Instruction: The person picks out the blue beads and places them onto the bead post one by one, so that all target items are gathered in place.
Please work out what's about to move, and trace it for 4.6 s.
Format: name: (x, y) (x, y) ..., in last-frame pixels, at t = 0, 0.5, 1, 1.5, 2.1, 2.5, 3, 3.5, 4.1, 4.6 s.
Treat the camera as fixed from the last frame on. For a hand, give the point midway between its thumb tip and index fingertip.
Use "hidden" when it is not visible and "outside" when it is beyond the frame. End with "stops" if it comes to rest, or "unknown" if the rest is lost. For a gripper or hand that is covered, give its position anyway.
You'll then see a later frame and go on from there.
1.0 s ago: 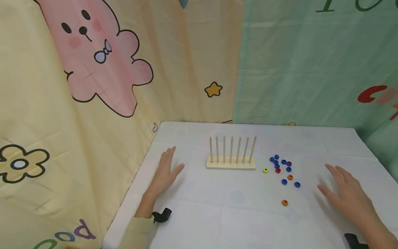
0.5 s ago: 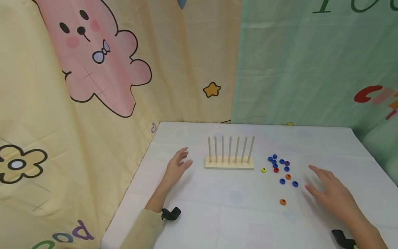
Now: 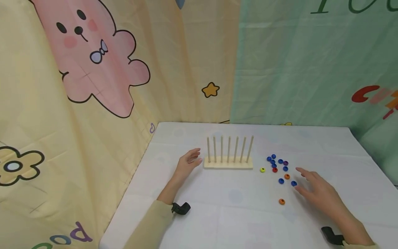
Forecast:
blue bead: (294, 183) (294, 183) (294, 184) (294, 182) (295, 177) (294, 174) (285, 168) (279, 162) (271, 149) (263, 143)
left hand: (199, 155) (206, 154) (208, 158) (208, 161) stops
right hand: (296, 180) (292, 184) (293, 188) (293, 186) (294, 181) (292, 177) (284, 171) (277, 163) (269, 151) (262, 145)

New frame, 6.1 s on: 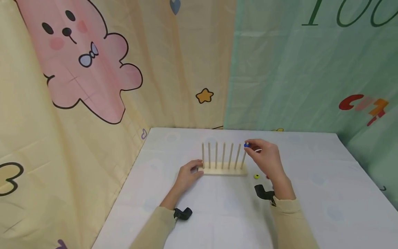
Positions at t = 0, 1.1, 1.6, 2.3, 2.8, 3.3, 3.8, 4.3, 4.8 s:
blue bead: (246, 145) (246, 148) (246, 150) (244, 156) (243, 158) (243, 161) (242, 165) stops
right hand: (245, 146) (244, 149) (244, 152) (243, 157) (242, 161) (241, 163) (240, 166) (241, 169) (245, 164)

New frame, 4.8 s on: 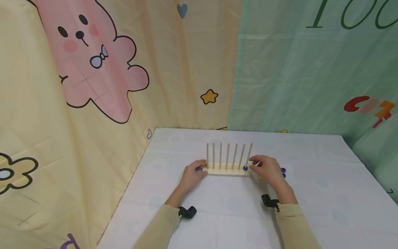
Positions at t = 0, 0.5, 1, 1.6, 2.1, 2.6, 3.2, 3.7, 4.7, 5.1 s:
blue bead: hidden hidden hidden (270, 172) (269, 173) (268, 173) (270, 171) (271, 163) (271, 154) (269, 150)
right hand: (249, 164) (261, 164) (270, 169) (268, 174) (267, 176) (268, 175) (268, 173) (269, 165) (269, 155) (268, 152)

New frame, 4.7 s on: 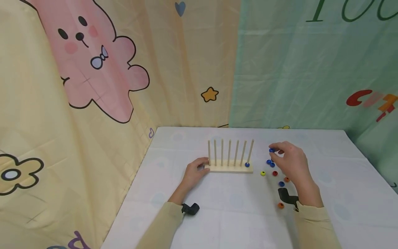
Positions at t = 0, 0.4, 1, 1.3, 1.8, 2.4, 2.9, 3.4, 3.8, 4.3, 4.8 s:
blue bead: (272, 150) (270, 147) (265, 142) (263, 140) (258, 139) (253, 139) (252, 141) (252, 142) (252, 143) (251, 146) (250, 148)
right hand: (270, 152) (268, 149) (263, 144) (261, 142) (256, 140) (251, 141) (251, 142) (250, 144) (250, 145) (250, 147) (250, 150)

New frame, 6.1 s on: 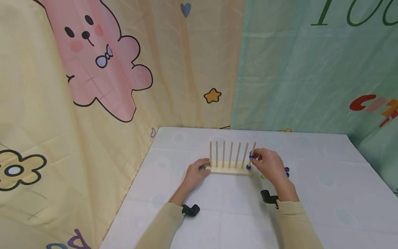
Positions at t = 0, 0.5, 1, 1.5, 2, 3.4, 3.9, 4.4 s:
blue bead: (251, 156) (250, 160) (250, 163) stops
right hand: (251, 159) (250, 161) (248, 164) (247, 167) (251, 166) (280, 174) (281, 183) (279, 187)

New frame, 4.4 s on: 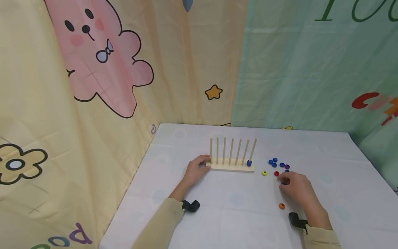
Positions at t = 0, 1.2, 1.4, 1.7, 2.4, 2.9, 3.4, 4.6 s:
blue bead: (283, 183) (283, 182) (282, 180) (281, 179) (277, 171) (275, 164) (275, 156) (264, 138)
right hand: (279, 185) (280, 185) (280, 183) (278, 181) (274, 173) (273, 167) (273, 158) (261, 140)

